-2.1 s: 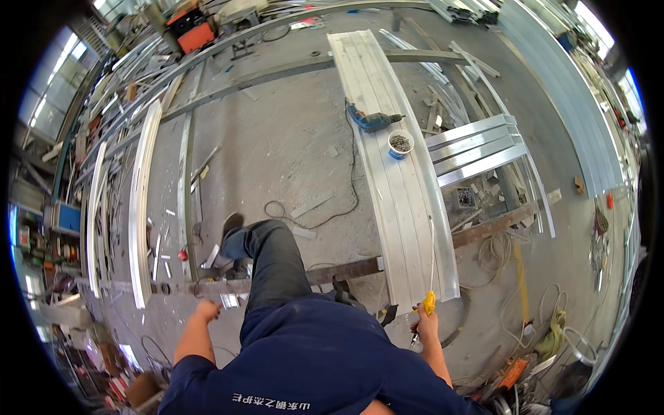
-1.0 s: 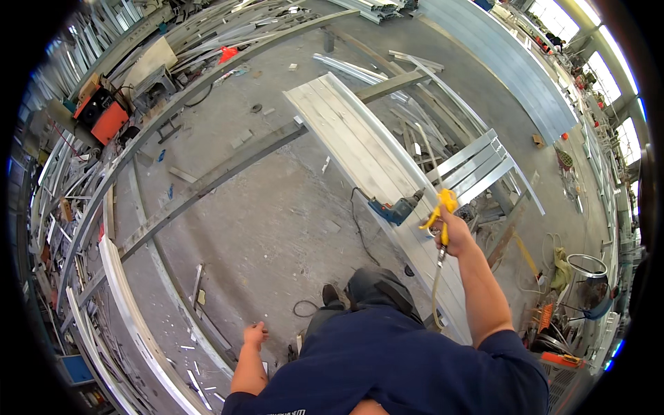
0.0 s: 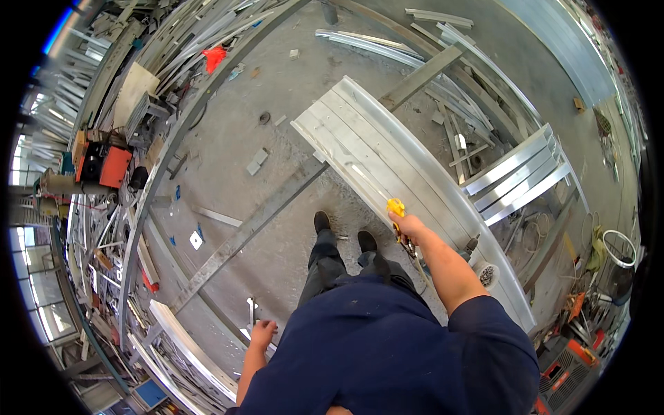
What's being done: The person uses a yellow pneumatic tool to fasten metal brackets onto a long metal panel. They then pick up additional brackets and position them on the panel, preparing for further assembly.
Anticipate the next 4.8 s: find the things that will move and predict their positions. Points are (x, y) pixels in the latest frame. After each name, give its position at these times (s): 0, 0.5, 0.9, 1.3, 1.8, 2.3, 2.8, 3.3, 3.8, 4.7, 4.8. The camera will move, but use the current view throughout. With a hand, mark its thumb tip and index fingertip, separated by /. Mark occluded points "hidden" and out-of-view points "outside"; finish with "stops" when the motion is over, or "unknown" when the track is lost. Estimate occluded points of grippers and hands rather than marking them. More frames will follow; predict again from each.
yellow air blow gun: (395, 207) (368, 186) (390, 161) (392, 166) (396, 197) (397, 236) (431, 394) outside outside (504, 411) (505, 411)
translucent beige air hose: (423, 278) (397, 248) (392, 241) (401, 252) (398, 265) (405, 302) (413, 351) (438, 390) (476, 385) (494, 408) (495, 408)
left hand: (274, 322)/(272, 322) (250, 290)/(247, 292) (255, 309)/(253, 310) (257, 305)/(254, 305) (262, 291)/(258, 292) (236, 230)/(235, 232) (365, 295)/(370, 287) (412, 412)/(416, 405) outside/(447, 413) (497, 406)/(494, 407) (498, 406)/(495, 407)
right hand: (389, 214)/(396, 229) (361, 191)/(369, 206) (381, 162)/(381, 178) (384, 169)/(387, 185) (388, 200)/(390, 216) (388, 239)/(389, 250) (430, 387)/(434, 376) outside outside (506, 408)/(506, 405) (507, 407)/(506, 405)

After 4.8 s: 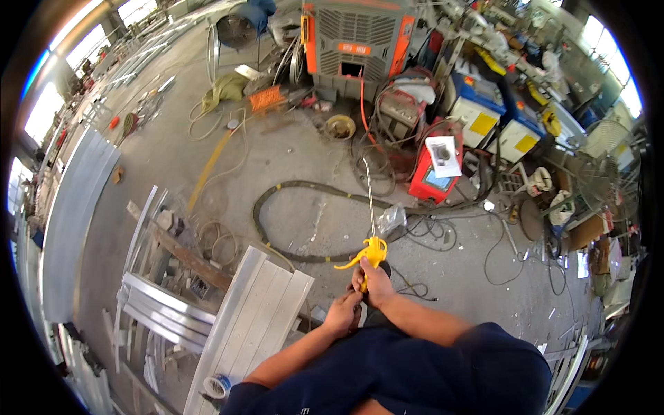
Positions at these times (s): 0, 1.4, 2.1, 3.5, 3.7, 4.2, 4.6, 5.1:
yellow air blow gun: (375, 249) (411, 115) (428, 93) (440, 119) (453, 127) (515, 155) (542, 171) (548, 115)
translucent beige air hose: (359, 306) (421, 138) (438, 116) (428, 135) (434, 135) (480, 130) (451, 151) (446, 149)
left hand: (358, 293)/(360, 301) (404, 129)/(393, 120) (419, 108)/(408, 101) (426, 131)/(428, 137) (435, 128)/(437, 135) (479, 127)/(476, 134) (455, 140)/(454, 144) (446, 139)/(445, 144)
right hand: (362, 258)/(356, 267) (421, 133)/(415, 141) (436, 115)/(434, 116) (437, 106)/(444, 105) (464, 142)/(470, 140) (516, 183)/(511, 188) (538, 189)/(535, 189) (548, 132)/(546, 133)

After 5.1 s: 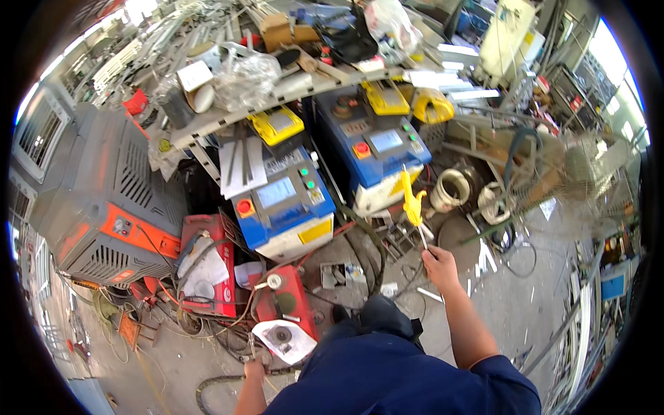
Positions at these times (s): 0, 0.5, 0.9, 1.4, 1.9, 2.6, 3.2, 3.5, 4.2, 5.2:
yellow air blow gun: (413, 207) (281, 54) (256, 47) hidden hidden hidden hidden hidden hidden hidden
translucent beige air hose: (266, 379) (282, 398) outside outside outside outside outside outside (134, 406) (149, 377)
left hand: (260, 357)/(264, 363) (283, 386)/(282, 390) (322, 401)/(320, 407) (342, 397)/(340, 400) outside outside unknown
right hand: (424, 252)/(420, 252) (297, 74)/(301, 77) (246, 103)/(246, 97) (347, 308)/(343, 308) outside/(350, 412) outside (132, 399)/(138, 402) (135, 403)/(142, 409) (132, 389)/(128, 377) (142, 325)/(146, 319)

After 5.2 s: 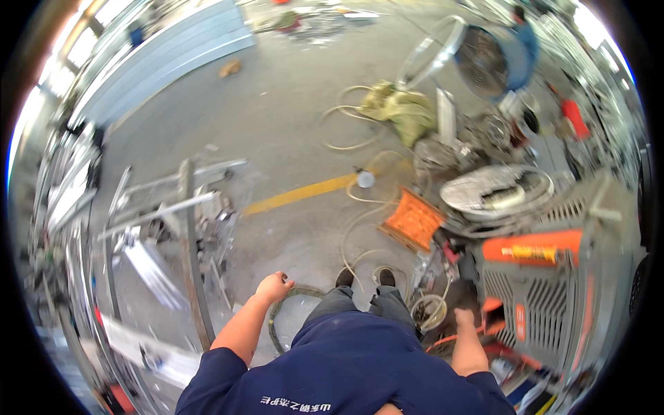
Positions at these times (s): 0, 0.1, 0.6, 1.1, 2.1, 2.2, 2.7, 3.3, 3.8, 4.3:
translucent beige air hose: (345, 244) (358, 244) (366, 258) (353, 264) (285, 343) (286, 344) (311, 333) stops
left hand: (297, 283)/(289, 280) (288, 292)/(282, 290) (341, 395)/(339, 394) (372, 406)/(380, 406) outside outside outside outside outside outside
right hand: (456, 310)/(460, 312) (464, 297)/(465, 300) (438, 238)/(439, 241) (379, 280)/(382, 279) (251, 377)/(253, 370) (244, 378)/(246, 372) (251, 402)/(254, 396) (236, 395)/(241, 391) (219, 390)/(224, 386) (226, 406)/(233, 404)

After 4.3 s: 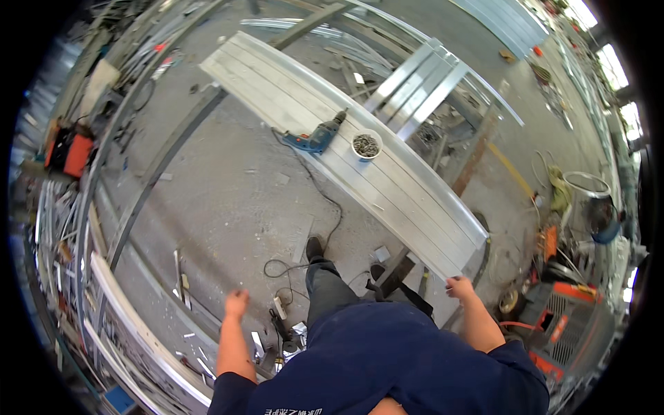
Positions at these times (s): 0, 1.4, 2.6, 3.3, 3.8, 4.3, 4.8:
left hand: (244, 291)/(245, 295) (293, 313)/(288, 310) (345, 394)/(346, 401) (423, 398)/(425, 398) (459, 377)/(461, 375) (456, 378)/(460, 378) outside
right hand: (446, 279)/(446, 280) (447, 338)/(443, 338) (487, 254)/(483, 254) (451, 257)/(450, 255) (430, 298)/(430, 293) (423, 314)/(421, 306) (392, 384)/(391, 375)

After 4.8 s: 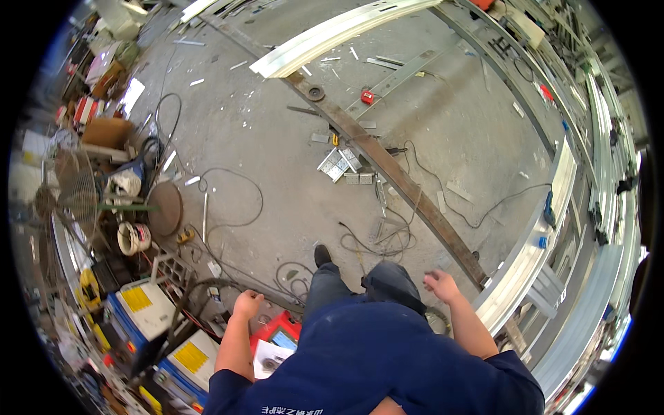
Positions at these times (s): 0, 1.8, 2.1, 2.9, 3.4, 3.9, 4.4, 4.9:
large perforated metal hinge: hidden (342, 148) (342, 148) (338, 165) (344, 163) (396, 173) stops
left hand: (263, 295)/(256, 296) (303, 139)/(305, 136) (354, 126)/(355, 122) stops
right hand: (426, 280)/(426, 278) (249, 200)/(247, 205) (311, 184)/(313, 189) (346, 157)/(352, 154) (339, 177)/(352, 167) (392, 175)/(403, 177) (344, 177)/(351, 183) (368, 168)/(379, 170)

